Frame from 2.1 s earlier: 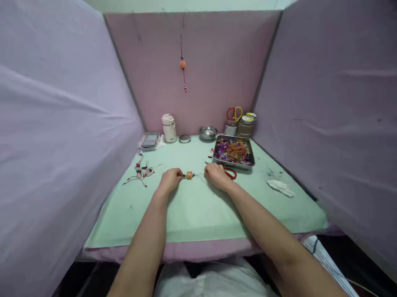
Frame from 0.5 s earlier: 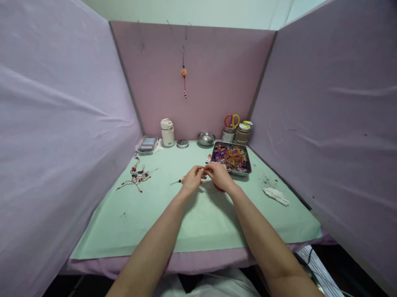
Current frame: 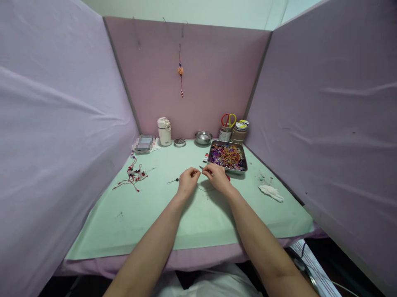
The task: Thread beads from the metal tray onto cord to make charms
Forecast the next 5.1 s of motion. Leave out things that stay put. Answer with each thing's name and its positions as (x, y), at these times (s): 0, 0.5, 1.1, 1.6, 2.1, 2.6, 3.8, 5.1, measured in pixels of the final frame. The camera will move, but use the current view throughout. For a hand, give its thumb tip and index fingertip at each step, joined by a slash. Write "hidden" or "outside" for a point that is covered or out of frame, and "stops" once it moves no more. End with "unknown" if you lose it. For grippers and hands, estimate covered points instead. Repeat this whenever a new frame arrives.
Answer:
thin cord with orange charm and black beads: (180, 179) (180, 179) (180, 178) (180, 178) (180, 177) (180, 177) (191, 180) (178, 180)
tiny bead: hidden hidden hidden hidden hidden hidden (203, 159) (201, 169)
left hand: (199, 173)/(200, 175) (202, 173)/(202, 175) (201, 173)/(201, 175) (201, 173)/(202, 176) (201, 173)/(202, 175) (201, 173)/(202, 176) (194, 166)/(194, 167) (198, 170)/(199, 172)
right hand: (203, 172)/(203, 174) (205, 172)/(205, 175) (228, 158)/(225, 157) (218, 159)/(214, 157) (236, 157)/(234, 156) (227, 154)/(224, 155) (204, 161)/(203, 160) (203, 169)/(203, 167)

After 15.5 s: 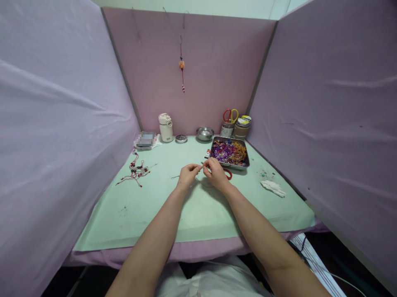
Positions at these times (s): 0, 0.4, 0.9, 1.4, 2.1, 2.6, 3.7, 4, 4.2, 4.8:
thin cord with orange charm and black beads: (180, 176) (180, 175) (180, 176) (182, 175) (181, 174) (198, 179) (186, 167) stops
right hand: (205, 166)/(205, 169) (208, 162)/(206, 162) (210, 159)/(209, 161) (202, 166)/(201, 168) (204, 164)/(204, 167) (226, 154)/(225, 155) (222, 153)/(217, 151) (224, 150)/(222, 151) (220, 154)/(219, 156) (217, 157)/(216, 159)

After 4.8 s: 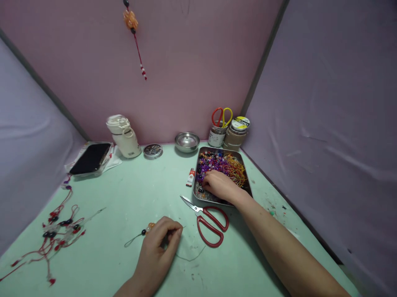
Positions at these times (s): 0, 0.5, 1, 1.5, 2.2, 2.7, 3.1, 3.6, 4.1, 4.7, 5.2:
thin cord with orange charm and black beads: (151, 226) (150, 228) (164, 235) (168, 239) stops
tiny bead: hidden (207, 175) (185, 220) (182, 225) (180, 227) stops
right hand: (205, 186)/(204, 188) (211, 177)/(207, 180) (186, 221)/(187, 214) (183, 227)/(185, 220) (182, 230)/(185, 223) stops

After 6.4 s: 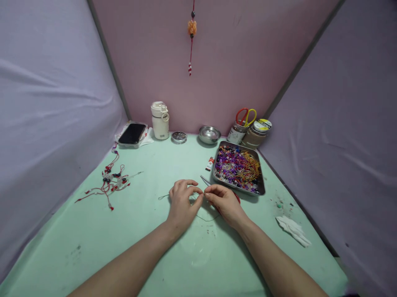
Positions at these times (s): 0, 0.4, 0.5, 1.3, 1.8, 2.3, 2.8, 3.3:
thin cord with orange charm and black beads: (194, 200) (194, 200) (194, 200) (196, 198) (197, 199) (198, 196) (197, 195) (193, 191)
left hand: (200, 194)/(202, 195) (200, 194)/(202, 195) (200, 194)/(202, 196) (202, 194)/(203, 192) (202, 195)/(204, 194) (195, 193)/(198, 192) (196, 192)/(199, 191) (195, 187)/(197, 189)
right hand: (205, 194)/(206, 193) (205, 194)/(205, 193) (205, 194)/(206, 193) (206, 193)/(204, 192) (206, 192)/(206, 197) (227, 179)/(224, 184) (229, 179)/(226, 183) (210, 188)/(205, 180)

